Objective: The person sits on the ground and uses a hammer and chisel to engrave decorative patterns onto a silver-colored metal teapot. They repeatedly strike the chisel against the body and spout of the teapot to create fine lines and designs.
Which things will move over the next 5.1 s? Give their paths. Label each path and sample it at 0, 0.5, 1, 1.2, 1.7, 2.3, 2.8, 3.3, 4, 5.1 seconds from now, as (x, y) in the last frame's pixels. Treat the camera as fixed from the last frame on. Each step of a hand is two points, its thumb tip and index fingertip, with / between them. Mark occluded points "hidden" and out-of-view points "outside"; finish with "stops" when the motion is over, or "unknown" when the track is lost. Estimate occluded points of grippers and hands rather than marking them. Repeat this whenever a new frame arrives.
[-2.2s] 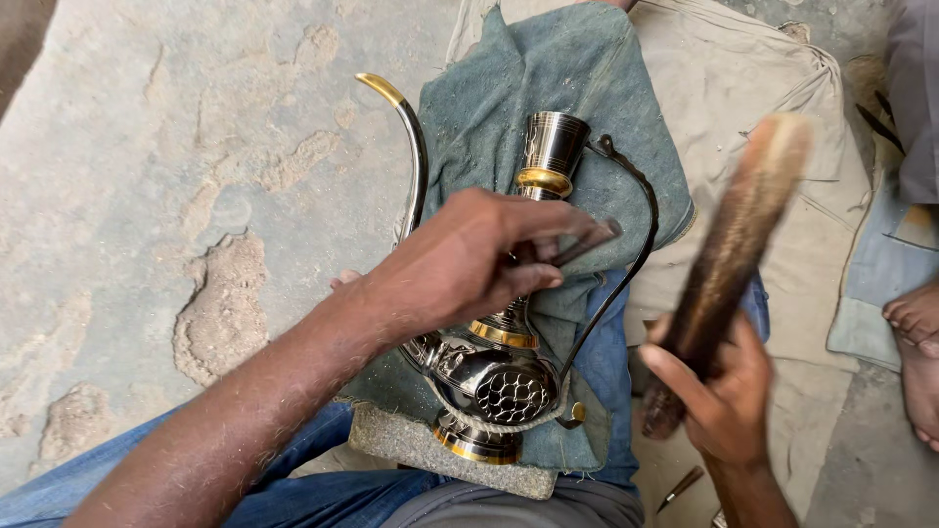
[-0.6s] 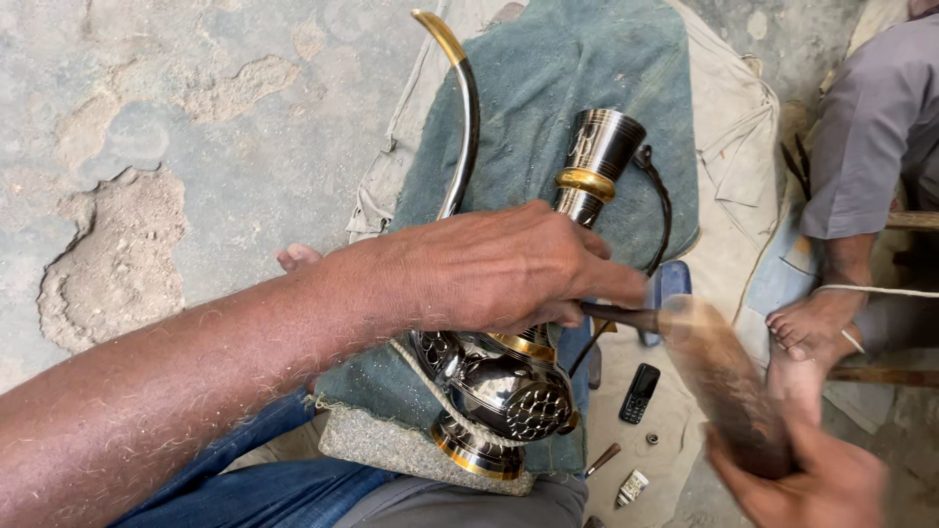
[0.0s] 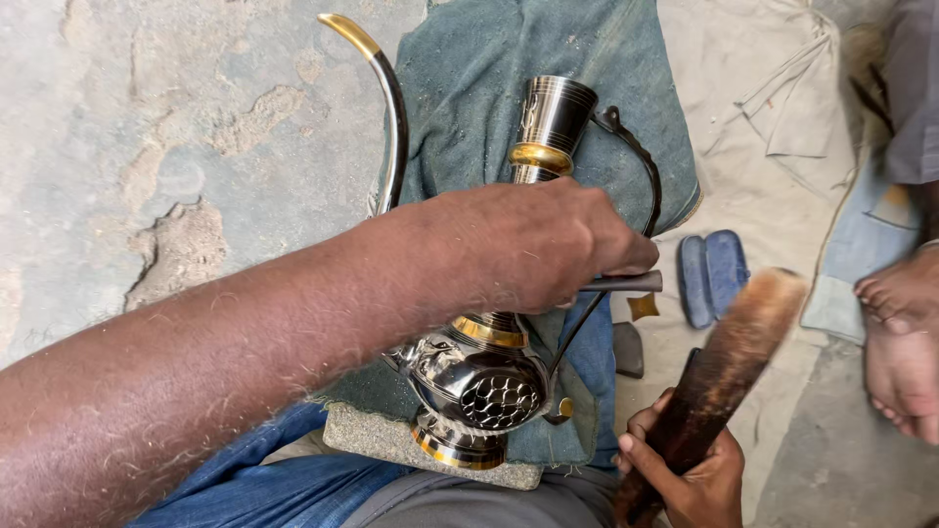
small metal chisel: (616, 283) (620, 321) (627, 342) (651, 327) (547, 241) (596, 271) (563, 241) (531, 232) (625, 268) (632, 359)
wooden hammering stick: (712, 393) (699, 419) (727, 445) (704, 450) (843, 255) (788, 281) (798, 253) (790, 111) (767, 332) (711, 423)
left hand: (587, 284)/(634, 272) (594, 313)/(589, 306) (582, 330)/(604, 323) (601, 307)/(655, 320) (538, 290)/(543, 225) (564, 298)/(603, 250) (542, 285)/(562, 223) (531, 278)/(524, 215) (578, 241)/(641, 239) (607, 323)/(619, 320)
right hand: (633, 437)/(657, 411) (627, 452)/(649, 432) (630, 459)/(647, 451) (621, 467)/(641, 454) (753, 359)/(772, 330) (757, 359)/(777, 321) (770, 346)/(791, 311) (830, 260)/(847, 222) (667, 394)/(695, 351) (663, 421)/(694, 418)

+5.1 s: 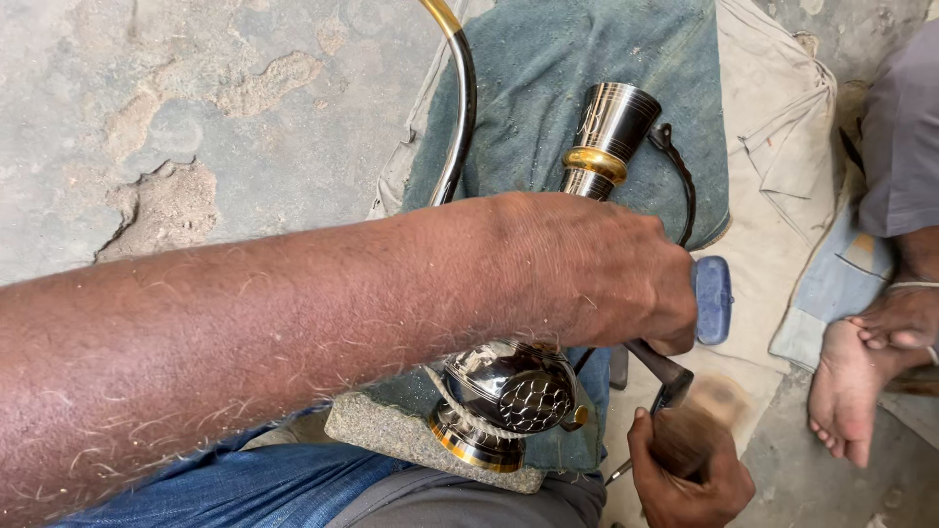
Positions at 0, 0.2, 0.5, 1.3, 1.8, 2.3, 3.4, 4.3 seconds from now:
small metal chisel: (654, 364) (653, 352) (634, 318) (611, 259) (577, 222) (548, 197) (633, 254) (651, 303)
wooden hammering stick: (693, 428) (703, 418) (736, 409) outside outside (698, 97) (915, 295) (882, 421)
left hand: (635, 326)/(641, 324) (631, 318)/(684, 338) (609, 296)/(677, 309) (592, 287)/(635, 257) (563, 263)/(573, 198) (548, 255)/(533, 199) (614, 295)/(668, 233) (617, 288)/(687, 277)
right hand: (647, 424)/(677, 422) (658, 430)/(688, 428) (684, 434)/(713, 433) (807, 387)/(827, 367) (827, 347)/(833, 306) (811, 175)/(755, 94) (865, 265)/(865, 244) (756, 454)/(799, 430)

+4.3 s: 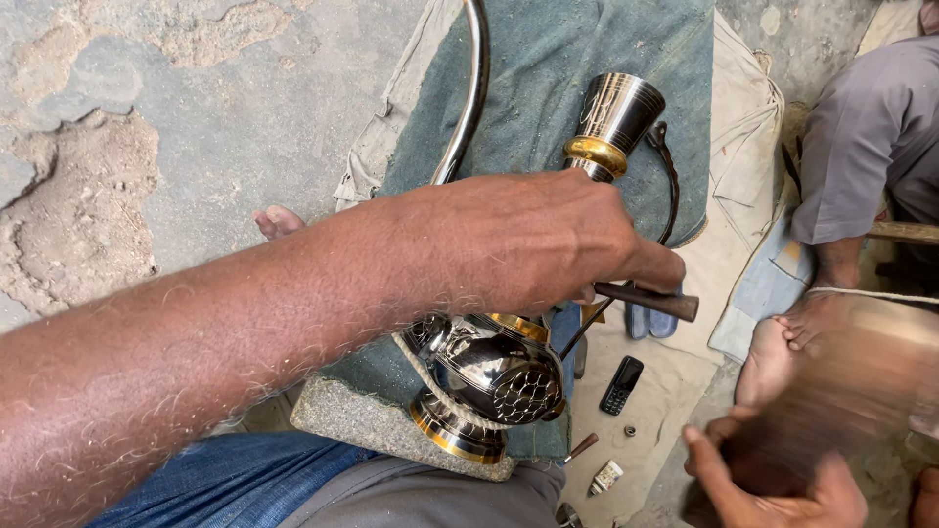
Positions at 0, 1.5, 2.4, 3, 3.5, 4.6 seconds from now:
small metal chisel: (640, 298) (614, 306) (520, 210) (594, 289) (678, 248) (448, 209)
wooden hammering stick: (814, 411) (770, 389) (659, 374) (710, 365) (679, 411) (557, 362)
left hand: (609, 282)/(675, 274) (569, 308)/(618, 295) (520, 254)/(545, 202) (562, 283)/(615, 274) (648, 300)/(693, 257) (469, 258)/(464, 226)
right hand: (705, 440)/(744, 418) (751, 413)/(775, 407) (583, 405)/(595, 374) (608, 396)/(628, 386) (638, 392)/(656, 380) (513, 378)/(524, 351)

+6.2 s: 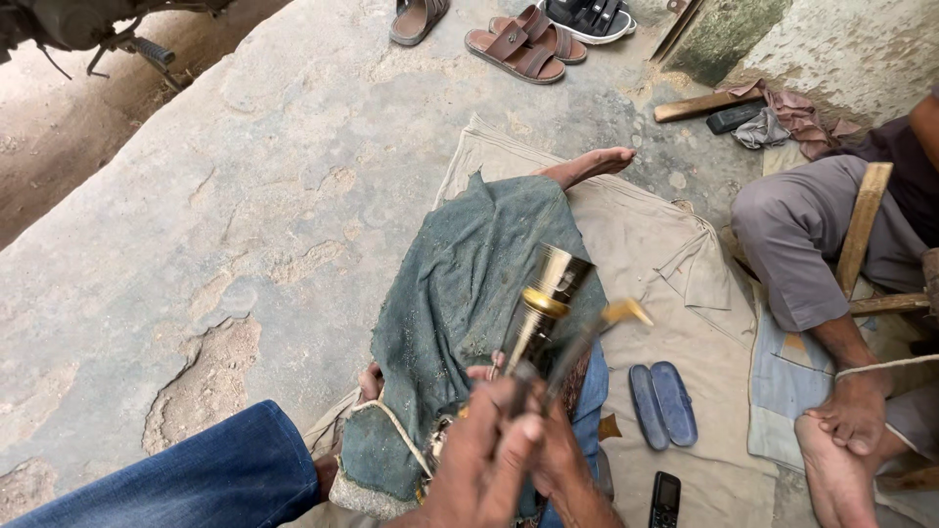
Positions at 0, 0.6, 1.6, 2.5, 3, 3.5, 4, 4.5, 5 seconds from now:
silver and gold metal teapot: (525, 352) (482, 381) (451, 395) (496, 385) (488, 392) (476, 384) stops
small metal chisel: (516, 393) (401, 334) (344, 431) (600, 374) (430, 328) (402, 331) (442, 283) (541, 281) (550, 289)
wooden hammering stick: (575, 381) (575, 381) (575, 381) (575, 381) (575, 381) (575, 381) (575, 381) (610, 380) (694, 346)
left hand: (532, 425)/(527, 399) (416, 367)/(428, 361) (320, 409)/(360, 439) (604, 381)/(594, 370) (433, 339)/(426, 340) (415, 344)/(417, 333) (449, 301)/(451, 297) (527, 300)/(546, 279) (534, 305)/(559, 280)
right hand: (512, 388)/(492, 367) (533, 415)/(523, 388) (501, 388)/(503, 377) (486, 493)/(503, 415) (469, 500)/(493, 388) (477, 491)/(485, 384) (561, 381)/(576, 349) (513, 489)/(535, 412) (611, 471)/(624, 427)

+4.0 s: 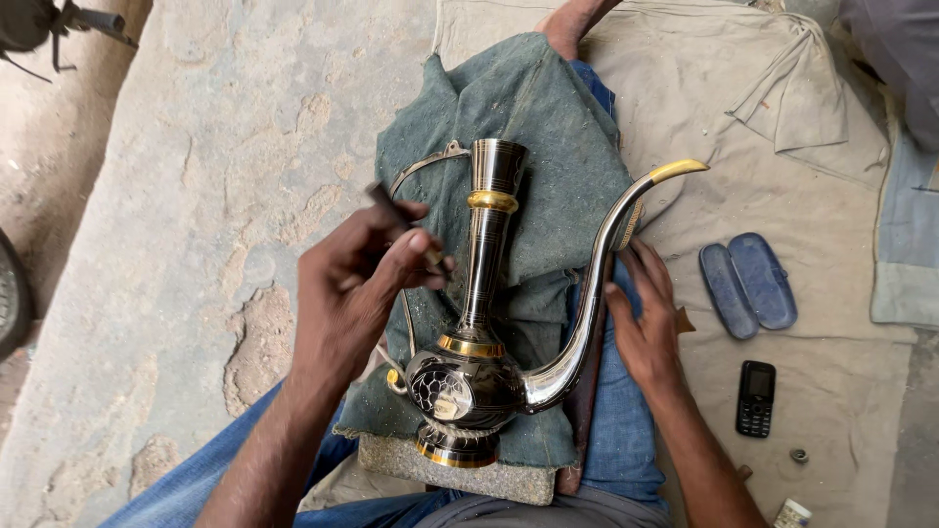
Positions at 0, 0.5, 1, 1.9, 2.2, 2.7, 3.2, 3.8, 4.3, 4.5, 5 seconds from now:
small metal chisel: (402, 223) (536, 183) (553, 191) (545, 185) (529, 175) (513, 169) (500, 167) (507, 173) (547, 179) (560, 195) (555, 183)
wooden hammering stick: (590, 367) (636, 319) (778, 238) (793, 99) (727, 109) (743, 105) (681, 79) (728, 105) (698, 186) (675, 219) (691, 252)
left hand: (415, 245)/(422, 235) (521, 216)/(542, 178) (534, 219)/(564, 174) (525, 212)/(551, 168) (521, 207)/(534, 152) (512, 205)/(512, 149) (504, 212)/(493, 153) (508, 214)/(505, 157) (530, 209)/(545, 159) (530, 203)/(565, 173) (535, 201)/(573, 169)
right hand: (609, 288)/(623, 247) (567, 417)/(579, 333) (680, 388)/(698, 330) (706, 288)/(693, 227) (692, 294)/(684, 209) (715, 210)/(722, 116) (666, 242)/(657, 139) (733, 314)/(749, 219) (732, 347)/(733, 291) (709, 373)/(713, 316) (691, 415)/(705, 355)

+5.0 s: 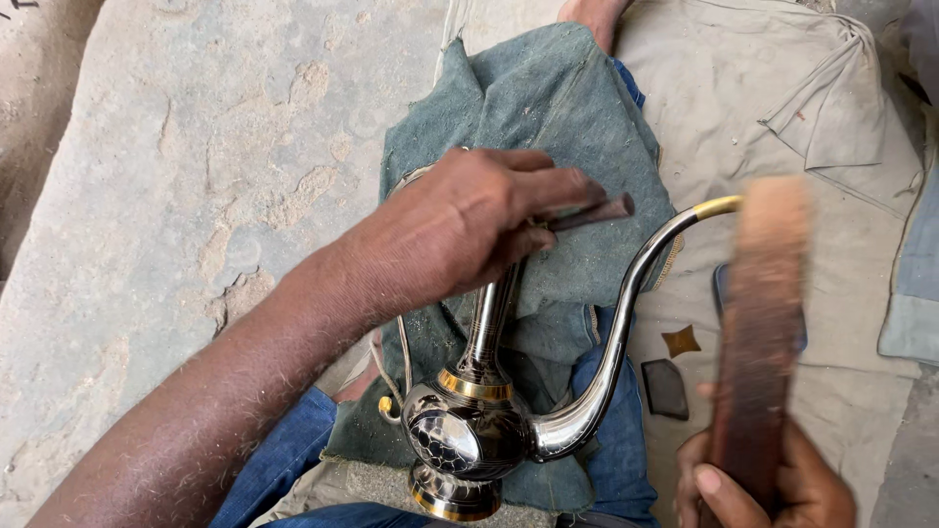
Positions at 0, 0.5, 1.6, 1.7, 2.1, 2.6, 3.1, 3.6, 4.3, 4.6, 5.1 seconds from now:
small metal chisel: (584, 217) (578, 215) (523, 169) (517, 171) (511, 178) (556, 170) (608, 217) (552, 161) (547, 162) (518, 157) (492, 151)
wooden hammering stick: (760, 352) (779, 292) outside (798, 82) (862, 98) outside outside outside outside outside outside
left hand: (559, 235)/(606, 203) (552, 245)/(599, 194) (524, 221)/(511, 155) (524, 225)/(507, 156) (525, 221)/(498, 148) (539, 227)/(552, 147) (565, 246)/(623, 185) (537, 218)/(557, 131) (539, 215)/(548, 139) (521, 212)/(510, 129) (512, 207)/(490, 145)
right hand: (696, 462)/(715, 395) (750, 382)/(796, 319) (883, 176)/(921, 153) (879, 160)/(918, 140) outside outside (848, 391)/(869, 363) outside outside outside (932, 74)/outside

